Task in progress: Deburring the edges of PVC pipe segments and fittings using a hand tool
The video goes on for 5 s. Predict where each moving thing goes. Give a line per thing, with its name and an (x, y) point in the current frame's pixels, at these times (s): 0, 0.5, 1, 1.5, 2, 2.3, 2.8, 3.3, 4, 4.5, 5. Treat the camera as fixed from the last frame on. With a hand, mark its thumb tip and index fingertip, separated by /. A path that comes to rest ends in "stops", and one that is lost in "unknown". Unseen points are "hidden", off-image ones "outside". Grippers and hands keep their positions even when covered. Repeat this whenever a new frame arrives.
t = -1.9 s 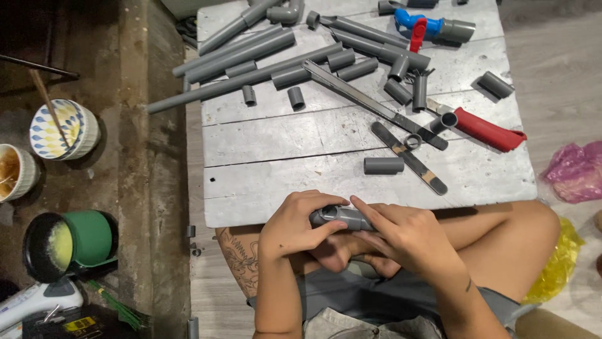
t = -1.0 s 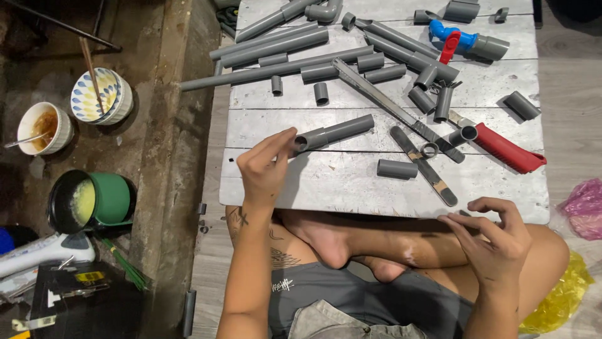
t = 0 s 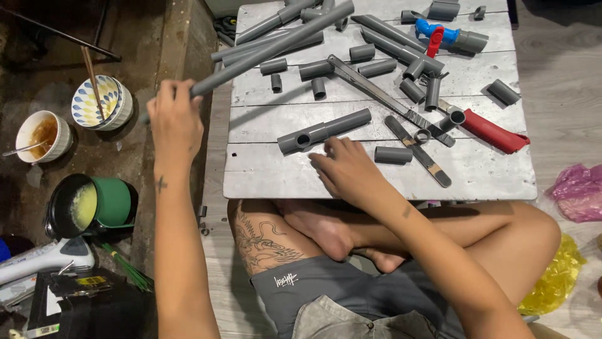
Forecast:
long gray PVC pipe: (249, 60) (276, 153) (296, 154) (296, 156) (296, 156) (296, 156) (302, 159) (318, 175) (324, 185) (316, 178) (316, 181)
worn black nail file: (418, 152) (418, 152) (410, 143) (408, 141) (346, 115) (337, 106) stops
short gray PVC pipe segment: (393, 154) (393, 154) (393, 154) (399, 167) (308, 120) (276, 113) stops
hacksaw blade: (392, 102) (392, 102) (392, 102) (392, 102) (392, 102) (384, 92) (403, 84) (409, 158) (399, 168) (402, 168) (404, 181)
left hand: (198, 97)/(194, 89) (223, 171)/(224, 164) (252, 167)/(250, 153) (396, 175)/(403, 159) (309, 127)/(312, 111) (292, 138)/(305, 128) (330, 158)/(333, 147) (350, 177)/(351, 169) (283, 163)/(300, 146) (387, 175)/(385, 165) (390, 176)/(389, 167)
right hand: (320, 172)/(315, 160) (352, 171)/(349, 151) (434, 171)/(430, 152) (436, 165)/(428, 149) (384, 126)/(384, 112) (422, 123)/(416, 109) (420, 101)/(423, 102) (421, 213)/(428, 213) (404, 226)/(409, 222) (405, 225)/(409, 228) (409, 246)/(412, 248)

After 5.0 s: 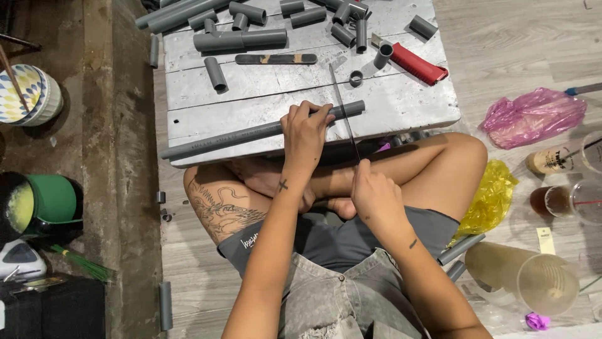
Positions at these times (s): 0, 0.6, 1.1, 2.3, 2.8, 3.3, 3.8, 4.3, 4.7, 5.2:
hacksaw blade: (345, 117) (345, 118) (343, 111) (342, 111) (339, 100) (336, 92) (344, 114) (349, 129) (336, 94) (338, 92)
right hand: (359, 178)/(363, 181) (366, 186)/(366, 180) (362, 174)/(361, 170) (357, 176)/(360, 173) (353, 157)/(356, 156) (353, 150)/(353, 146) (359, 176)/(361, 169) (367, 197)/(368, 192) (355, 157)/(356, 149) (352, 152)/(353, 148)

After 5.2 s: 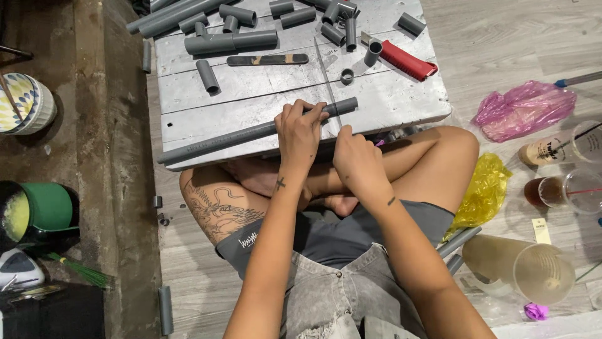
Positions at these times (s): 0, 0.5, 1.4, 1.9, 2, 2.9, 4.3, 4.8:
hacksaw blade: (330, 89) (336, 119) (330, 93) (328, 84) (329, 84) (342, 127) (331, 94) (347, 121)
right hand: (346, 149)/(347, 145) (345, 197)/(351, 182) (348, 148)/(349, 148) (346, 137)/(346, 136) (346, 139)/(347, 139) (359, 190)/(365, 191) (348, 150)/(351, 148) (360, 182)/(368, 187)

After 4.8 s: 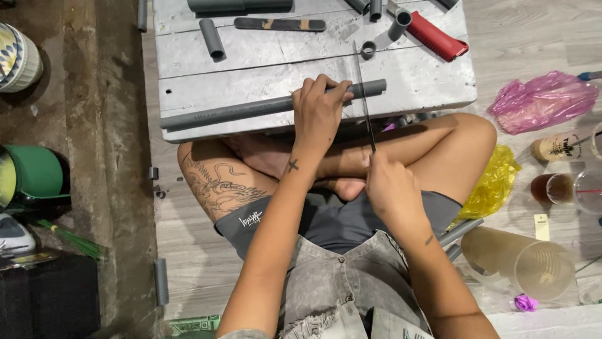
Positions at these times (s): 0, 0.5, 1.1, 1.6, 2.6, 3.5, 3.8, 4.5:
hacksaw blade: (365, 100) (356, 60) (353, 65) (352, 59) (354, 67) (361, 94) stops
right hand: (373, 167)/(380, 173) (366, 121)/(370, 123) (367, 131)/(371, 132) (365, 123)/(369, 121) (369, 131)/(370, 130) (372, 159)/(375, 154) (371, 165)/(376, 161) (373, 157)/(378, 153)

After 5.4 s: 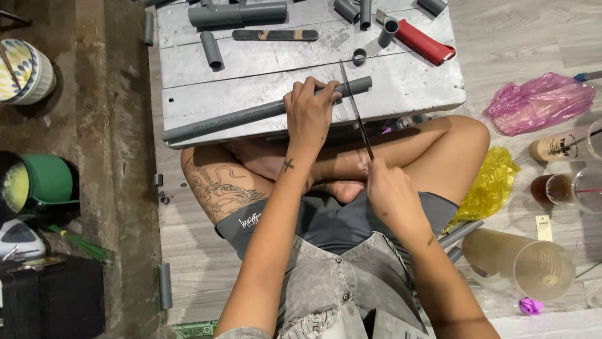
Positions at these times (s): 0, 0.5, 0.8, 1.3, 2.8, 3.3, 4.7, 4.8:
hacksaw blade: (357, 113) (356, 111) (346, 86) (348, 95) (353, 106) (355, 112) (360, 125) (360, 125)
right hand: (375, 175)/(377, 177) (378, 174)/(378, 169) (366, 151)/(366, 147) (367, 156)/(369, 154) (376, 169)/(378, 167) (379, 173)/(382, 172) (384, 180)/(386, 187) (384, 180)/(386, 187)

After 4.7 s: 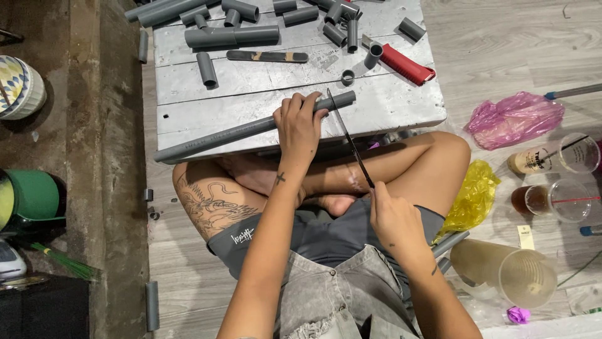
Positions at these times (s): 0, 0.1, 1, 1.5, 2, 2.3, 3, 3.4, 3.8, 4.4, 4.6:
hacksaw blade: (351, 140) (350, 140) (350, 137) (350, 137) (347, 135) (334, 104) (349, 133) (343, 124) (336, 112) (340, 122) (332, 97)
right hand: (374, 192)/(376, 199) (374, 193)/(377, 200) (379, 201)/(376, 204) (373, 200)/(374, 202) (369, 201)/(371, 198) (353, 169)/(357, 167) (370, 195)/(373, 192) (353, 180)/(360, 180) (352, 173)/(355, 166) (362, 184)/(360, 182) (349, 154)/(350, 153)

